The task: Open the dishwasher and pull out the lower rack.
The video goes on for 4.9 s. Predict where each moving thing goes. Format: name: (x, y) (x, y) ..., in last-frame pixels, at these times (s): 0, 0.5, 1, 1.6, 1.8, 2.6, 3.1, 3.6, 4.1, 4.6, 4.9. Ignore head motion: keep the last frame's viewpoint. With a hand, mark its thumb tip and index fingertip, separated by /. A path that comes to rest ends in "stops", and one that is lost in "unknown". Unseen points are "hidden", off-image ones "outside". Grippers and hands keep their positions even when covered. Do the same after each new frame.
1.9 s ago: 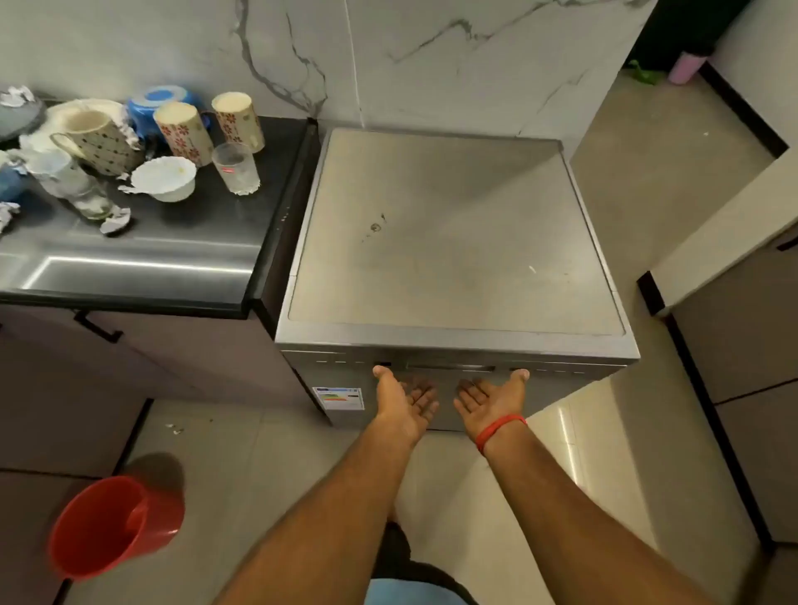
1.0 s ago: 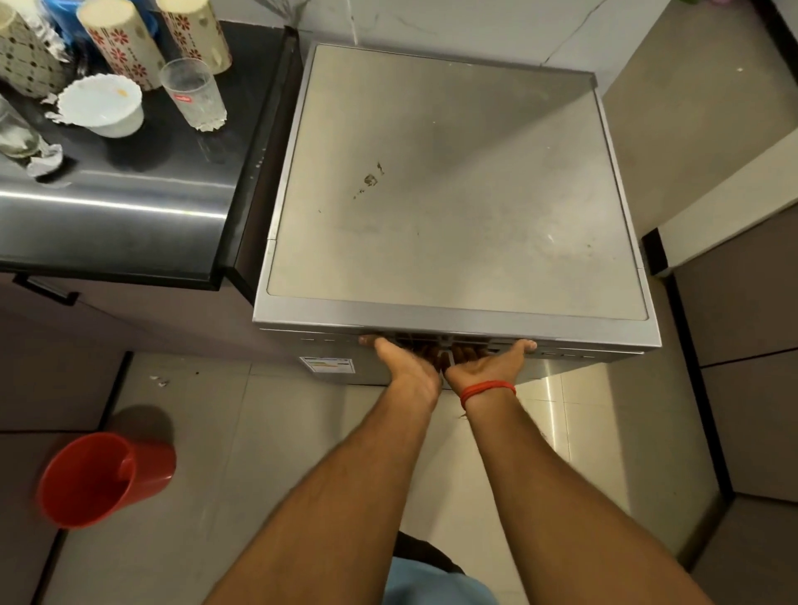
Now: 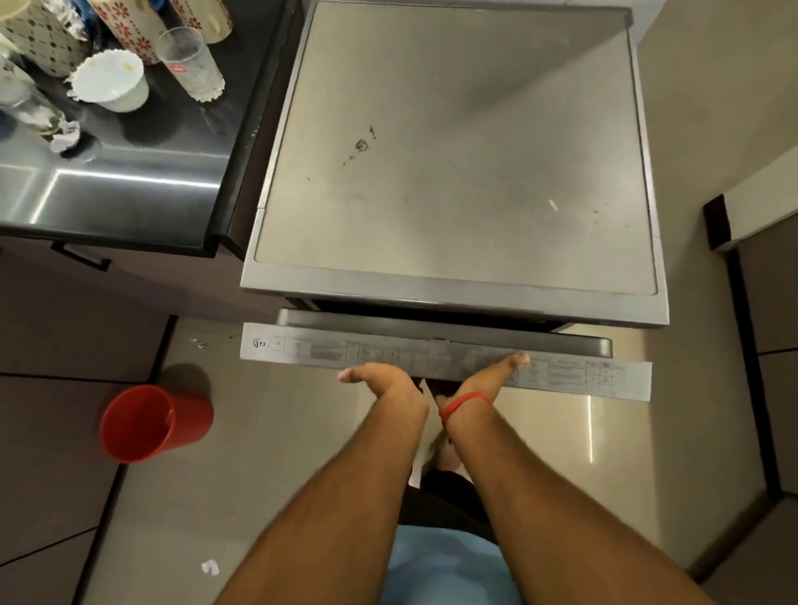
steel dishwasher door: (445, 353) (442, 355) (441, 379) (425, 455) (422, 462) (422, 451) (424, 429) (426, 426) (421, 438) stops
left hand: (412, 429)/(385, 384) (379, 370)/(387, 371) (354, 425)/(355, 366) (360, 578)/(356, 493) (361, 586)/(350, 514) (360, 604)/(359, 560) (363, 589)/(367, 546) (368, 579)/(369, 542) (374, 466)/(377, 437) (390, 354)/(390, 318) (386, 370)/(389, 329)
right hand: (522, 348)/(479, 365) (480, 367)/(480, 383) (439, 450)/(459, 381) (428, 568)/(450, 482) (426, 602)/(449, 522) outside/(428, 569) (411, 598)/(424, 556) (411, 587)/(424, 551) (422, 462)/(431, 442) (451, 361)/(466, 326) (453, 377)/(462, 338)

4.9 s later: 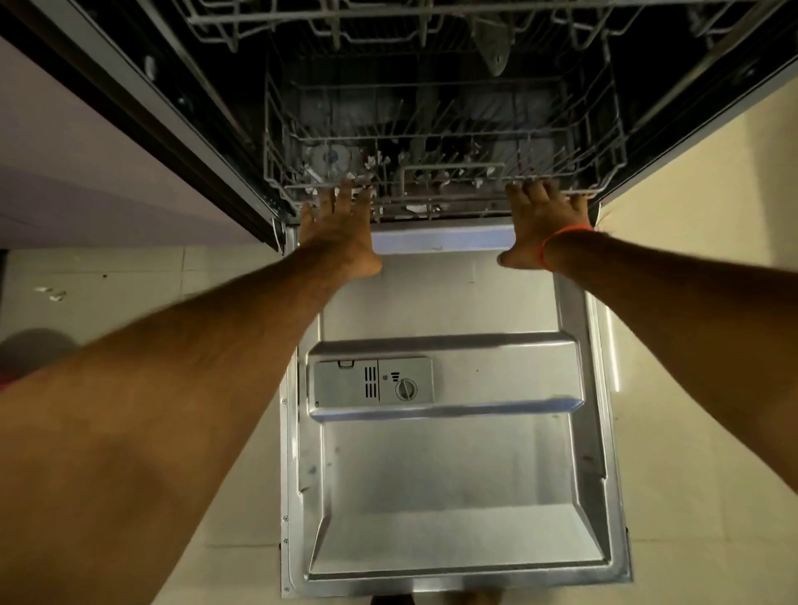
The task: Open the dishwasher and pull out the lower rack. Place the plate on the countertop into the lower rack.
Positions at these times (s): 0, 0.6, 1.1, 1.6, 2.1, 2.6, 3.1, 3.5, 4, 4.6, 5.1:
wire dishwasher rack: (443, 143) (448, 197) (456, 309) (461, 377) (470, 421) (470, 421) (470, 421) (470, 421) (470, 421) hidden hidden
left hand: (370, 265)/(363, 181) (381, 373)/(365, 296) (389, 559)/(370, 476) outside/(377, 555) outside unknown
right hand: (504, 260)/(514, 179) (507, 355)/(517, 304) (522, 540)/(532, 473) outside/(541, 537) outside unknown

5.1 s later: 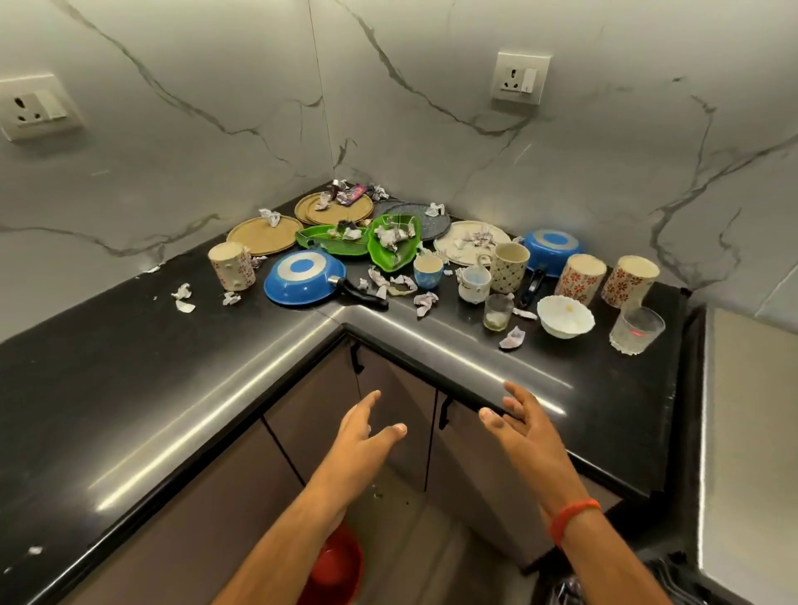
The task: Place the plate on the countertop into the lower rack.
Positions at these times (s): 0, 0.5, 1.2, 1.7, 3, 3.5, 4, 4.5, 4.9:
green leaf-shaped plate: (394, 242) (394, 242) (394, 242) (394, 241) (340, 245) (345, 245) (350, 234) stops
dark grey speckled plate: (420, 222) (420, 222) (420, 222) (420, 222) (415, 225) (418, 223) (433, 197) (469, 205) (553, 275)
left hand: (402, 422)/(379, 383) (400, 297)/(384, 278) (399, 223)/(389, 215) (385, 227)/(372, 218) (318, 238)/(304, 218) (321, 234)/(311, 217) (344, 203)/(336, 181) (398, 181)/(398, 176) (499, 212)/(514, 213)
right hand: (483, 409)/(504, 376) (441, 298)/(457, 281) (414, 212)/(426, 205) (399, 231)/(413, 233) (404, 231)/(402, 236) (415, 229)/(413, 228) (436, 187)/(436, 192) (493, 190)/(487, 191) (609, 255)/(599, 251)

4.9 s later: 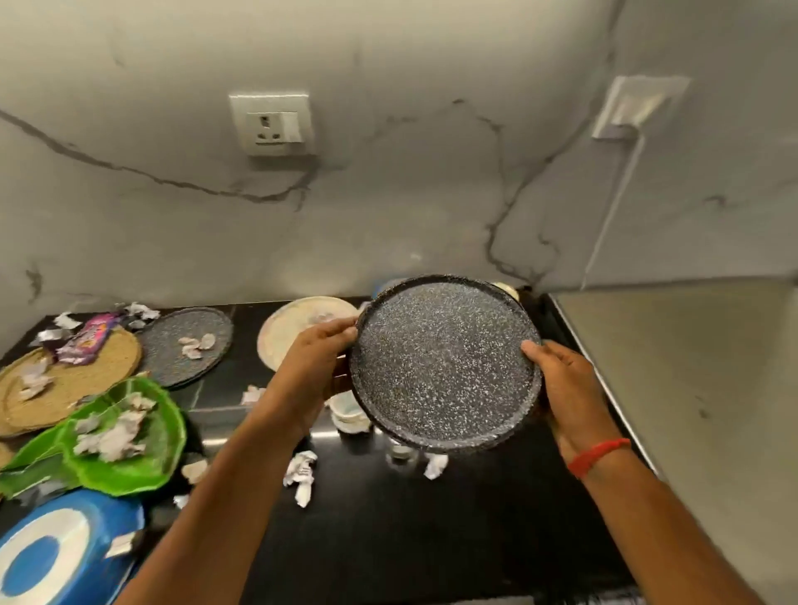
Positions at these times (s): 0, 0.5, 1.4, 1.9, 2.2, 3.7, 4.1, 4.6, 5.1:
dark grey speckled plate: (445, 363) outside outside outside outside outside outside outside outside
left hand: (354, 334)/(375, 328) (692, 421)/(715, 421) outside outside outside outside outside outside outside
right hand: (519, 345)/(506, 344) outside outside outside outside outside outside outside outside

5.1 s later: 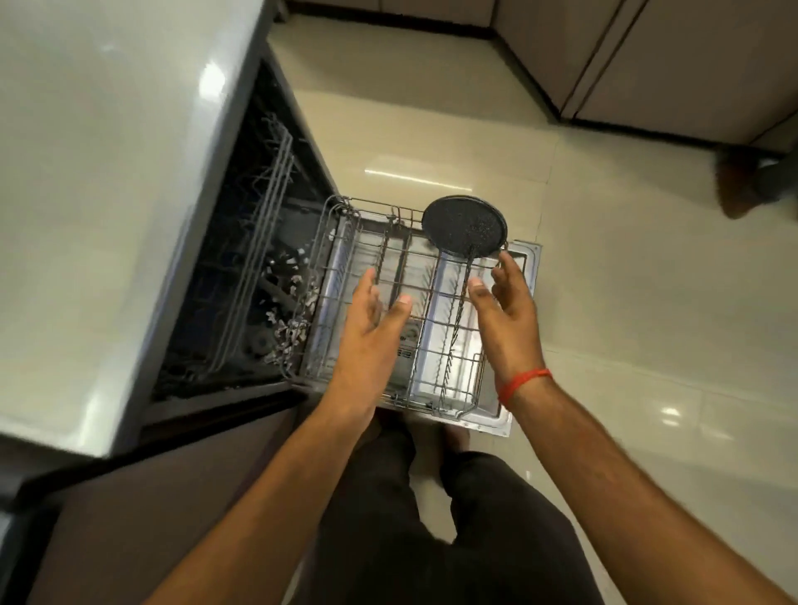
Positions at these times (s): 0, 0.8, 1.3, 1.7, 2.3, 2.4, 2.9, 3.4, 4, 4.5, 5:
left hand: (412, 297)/(376, 262) outside outside unknown
right hand: (473, 279)/(502, 248) outside outside outside unknown

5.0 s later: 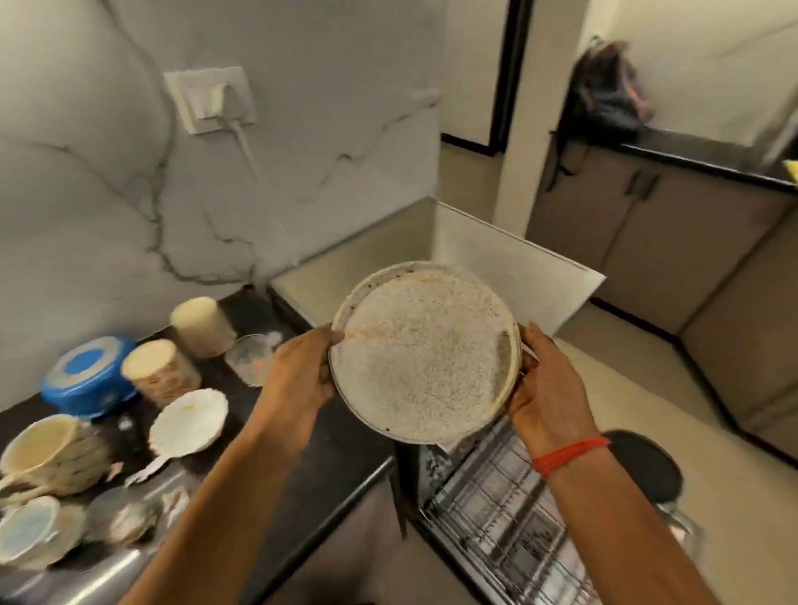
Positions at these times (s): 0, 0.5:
cream speckled plate: (425, 352) (607, 396)
left hand: (338, 336)/(356, 340) (542, 343)/(562, 346)
right hand: (521, 322)/(500, 320) (749, 403)/(715, 397)

